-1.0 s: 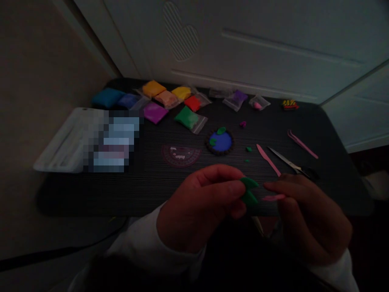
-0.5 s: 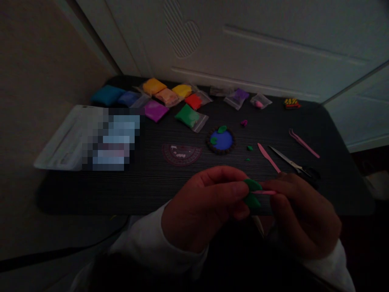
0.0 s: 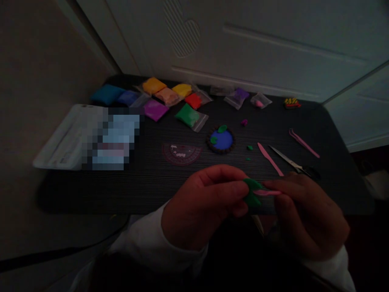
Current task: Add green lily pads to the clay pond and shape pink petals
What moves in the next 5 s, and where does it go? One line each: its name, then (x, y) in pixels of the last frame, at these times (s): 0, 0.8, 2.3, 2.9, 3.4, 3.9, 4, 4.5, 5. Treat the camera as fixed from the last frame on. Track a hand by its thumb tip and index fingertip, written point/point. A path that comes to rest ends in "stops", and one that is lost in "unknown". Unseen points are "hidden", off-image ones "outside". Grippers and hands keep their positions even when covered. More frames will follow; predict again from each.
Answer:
green clay lily pad: (252, 191) (252, 191) (247, 195) (245, 194) (246, 193) (250, 189) (247, 184) (239, 183) (236, 172)
thin pink sculpting tool: (276, 193) (274, 192) (270, 191) (272, 193) (276, 193) (282, 188) (279, 187) (273, 187) (271, 183)
left hand: (250, 187)/(247, 186) (252, 186)/(248, 184) (250, 183)/(252, 186) (247, 181)/(253, 186) (247, 178)/(252, 182) (248, 185)/(253, 179) (248, 188)/(251, 176) (250, 190)/(252, 182) (242, 178)/(237, 166)
right hand: (275, 203)/(266, 185) (274, 203)/(265, 187) (267, 200)/(257, 188) (269, 203)/(258, 191) (271, 203)/(261, 192) (279, 198)/(269, 185) (275, 200)/(269, 184) (273, 200)/(269, 181) (269, 193)/(265, 181)

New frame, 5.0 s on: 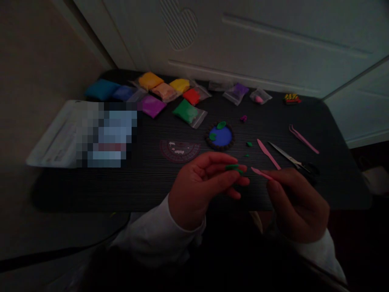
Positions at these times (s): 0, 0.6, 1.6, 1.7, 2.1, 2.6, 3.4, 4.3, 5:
green clay lily pad: (236, 168) (237, 176) (230, 172) (229, 172) (231, 174) (233, 179) hidden (233, 178) (232, 169)
thin pink sculpting tool: (270, 178) (268, 179) (258, 184) (258, 184) (261, 182) (262, 182) (259, 183) (263, 183) (264, 172)
left hand: (242, 174)/(236, 161) (247, 182)/(246, 173) (242, 177)/(245, 175) (240, 178)/(244, 175) (239, 180)/(243, 177) (241, 185)/(245, 182) (239, 187)/(246, 184) (237, 185)/(241, 179) (234, 171)/(238, 166)
right hand: (268, 189)/(265, 177) (267, 191)/(262, 175) (258, 196)/(254, 180) (258, 196)/(253, 180) (263, 195)/(258, 179) (270, 192)/(265, 179) (268, 193)/(262, 181) (264, 195)/(254, 181) (266, 185)/(260, 173)

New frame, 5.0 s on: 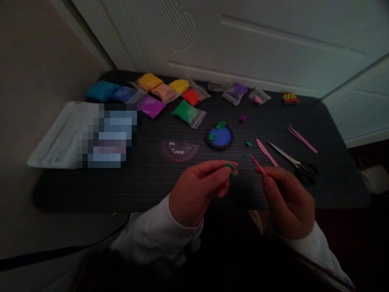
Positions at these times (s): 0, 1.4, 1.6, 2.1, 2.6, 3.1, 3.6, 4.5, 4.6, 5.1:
green clay lily pad: (230, 169) (231, 174) (231, 174) (231, 175) (231, 175) (230, 175) (226, 168) (234, 174) stops
thin pink sculpting tool: (263, 171) (257, 180) (257, 180) (257, 181) (258, 180) (259, 180) (263, 176) (252, 172) stops
left hand: (233, 171)/(237, 166) (234, 180)/(236, 171) (235, 180)/(236, 173) (235, 181)/(237, 173) (235, 181)/(237, 173) (233, 179)/(234, 172) (227, 172)/(224, 164) (234, 179)/(232, 173) (235, 182)/(234, 174) (232, 177)/(233, 171)
right hand: (265, 184)/(258, 172) (267, 190)/(258, 180) (266, 191)/(257, 181) (266, 192)/(258, 181) (266, 191)/(258, 181) (268, 191)/(259, 180) (268, 187)/(259, 179) (239, 182)/(236, 177) (240, 181)/(237, 179) (240, 179)/(239, 179)

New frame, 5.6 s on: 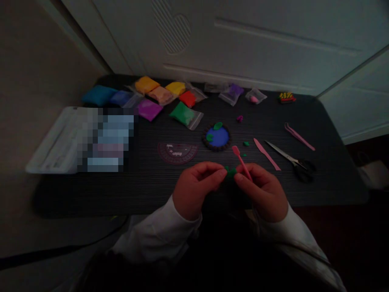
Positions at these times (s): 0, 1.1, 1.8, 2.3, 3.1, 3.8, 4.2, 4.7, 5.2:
green clay lily pad: (230, 173) (226, 172) (216, 145) (228, 156) (228, 158) (227, 158) stops
thin pink sculpting tool: (246, 170) (241, 166) (262, 127) stops
tiny green clay bit: (245, 155) (245, 155) (245, 155) hidden hidden hidden (251, 147) hidden hidden
left hand: (225, 173)/(225, 171) (222, 175)/(221, 172) (213, 147)/(210, 149) (223, 164)/(228, 158) (221, 167)/(229, 160) (223, 166)/(228, 161) (226, 168)/(230, 160) (224, 164)/(228, 159) (222, 164)/(227, 158)
right hand: (236, 177)/(235, 176) (238, 173)/(232, 176) (263, 130)/(263, 127) (247, 153)/(242, 150) (244, 153)/(236, 146) (248, 147)/(247, 140) (247, 149)/(249, 141) (249, 147)/(247, 144) (246, 149)/(242, 148)

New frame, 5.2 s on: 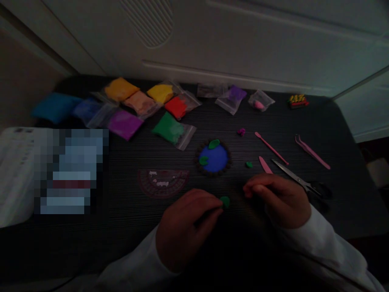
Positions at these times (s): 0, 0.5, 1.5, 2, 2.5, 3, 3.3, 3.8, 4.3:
green clay lily pad: (225, 201) (224, 200) (213, 195) (214, 195) (214, 195) (214, 196) (214, 196) (215, 198) (213, 187)
tiny green clay bit: hidden hidden (231, 201) (231, 201) (231, 201) (231, 201) (231, 201) (228, 203) (222, 194)
left hand: (219, 213)/(227, 206) (217, 211)/(224, 204) (205, 207)/(209, 198) (204, 208)/(209, 199) (205, 206)/(209, 198) (205, 207)/(209, 199) (206, 206)/(209, 199) (209, 205)/(211, 192) (209, 196)/(207, 185)
right hand: (252, 189)/(247, 187) (241, 197)/(243, 194) (241, 214)/(234, 197) (238, 224)/(228, 210) (240, 222)/(229, 206) (238, 225)/(225, 209) (244, 214)/(233, 194) (234, 210)/(230, 205) (229, 204)/(223, 197)

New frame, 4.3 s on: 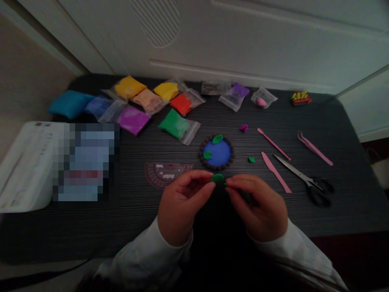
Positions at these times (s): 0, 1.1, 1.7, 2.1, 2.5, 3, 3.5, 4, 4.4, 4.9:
green clay lily pad: (217, 178) (223, 179) (223, 180) (223, 180) (224, 182) (226, 185) (224, 192) (224, 189) (223, 183) (212, 141)
left hand: (213, 186)/(211, 176) (217, 191)/(220, 180) (216, 192)/(220, 181) (219, 193)/(222, 177) (217, 192)/(224, 180) (216, 185)/(219, 174) (217, 189)/(215, 173) (217, 191)/(211, 176) (214, 189)/(209, 176) (198, 182)/(199, 179)
right hand: (232, 193)/(226, 185) (228, 194)/(226, 187) (228, 195)/(226, 187) (228, 195)/(228, 186) (229, 193)/(228, 188) (231, 197)/(229, 192) (229, 199)/(226, 190) (236, 200)/(234, 190) (233, 190)/(230, 185) (216, 143)/(217, 142)

